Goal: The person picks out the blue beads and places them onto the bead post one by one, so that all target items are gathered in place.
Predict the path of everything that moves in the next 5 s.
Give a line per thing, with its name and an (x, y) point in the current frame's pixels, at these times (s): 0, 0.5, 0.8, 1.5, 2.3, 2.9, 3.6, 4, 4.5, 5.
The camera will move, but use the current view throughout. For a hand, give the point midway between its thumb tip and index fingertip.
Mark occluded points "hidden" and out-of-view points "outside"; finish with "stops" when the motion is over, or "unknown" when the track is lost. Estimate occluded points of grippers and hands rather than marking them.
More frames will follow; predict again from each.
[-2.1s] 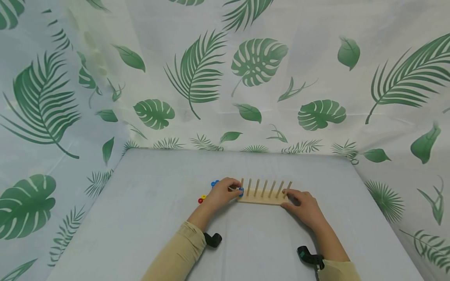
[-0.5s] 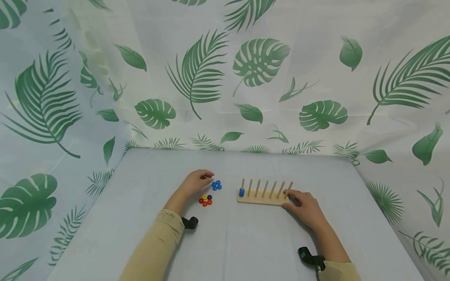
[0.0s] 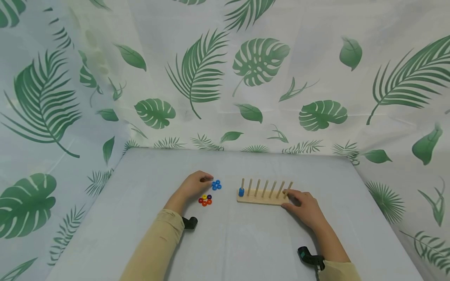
blue bead: (214, 184) (214, 184) (214, 184) (214, 181) (226, 173) (239, 176) (243, 177) (242, 181) (242, 186) (242, 188)
left hand: (220, 181) (222, 182) (221, 183) (221, 181) (235, 174) (248, 177) (251, 179) (251, 182) (250, 186) (250, 188)

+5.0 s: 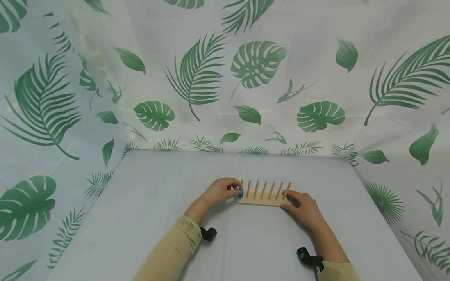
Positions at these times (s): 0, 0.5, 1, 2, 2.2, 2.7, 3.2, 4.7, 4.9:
blue bead: (214, 190) (214, 190) (214, 190) (215, 189) (214, 189) (214, 189) (215, 188) (238, 177) (240, 178)
left hand: (249, 189) (246, 184) (227, 178) (223, 189) (223, 189) (223, 189) (222, 188) (247, 177) (249, 179)

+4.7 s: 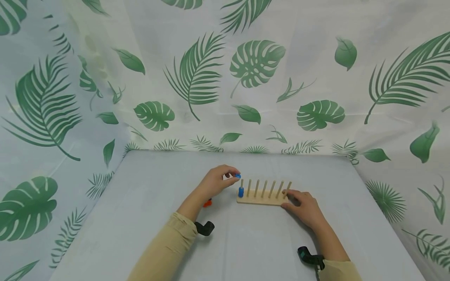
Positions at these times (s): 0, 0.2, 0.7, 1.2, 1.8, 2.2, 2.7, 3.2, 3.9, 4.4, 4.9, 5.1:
blue bead: (238, 176) (241, 177) (242, 179) (242, 182) (241, 187) stops
left hand: (247, 177) (249, 178) (251, 179) (251, 182) (250, 186) (250, 187) (239, 182) (225, 180) stops

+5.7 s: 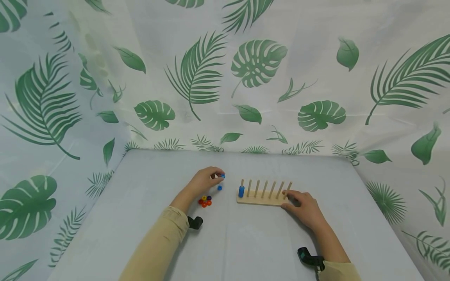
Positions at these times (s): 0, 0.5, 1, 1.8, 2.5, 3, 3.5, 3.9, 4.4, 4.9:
blue bead: (223, 176) (234, 174) (241, 177) (242, 183) stops
left hand: (232, 177) (243, 174) (250, 177) (250, 185) (250, 186) (235, 178) (228, 183) (228, 187) stops

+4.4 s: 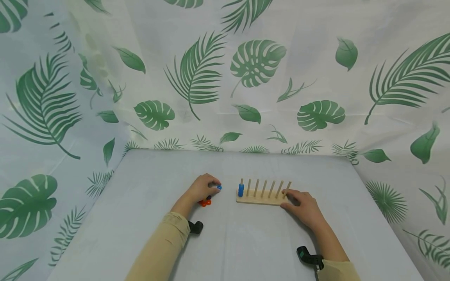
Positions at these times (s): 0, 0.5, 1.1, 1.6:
blue bead: (219, 187) (219, 187) (224, 180) (236, 175)
left hand: (228, 187) (228, 187) (233, 180) (245, 176)

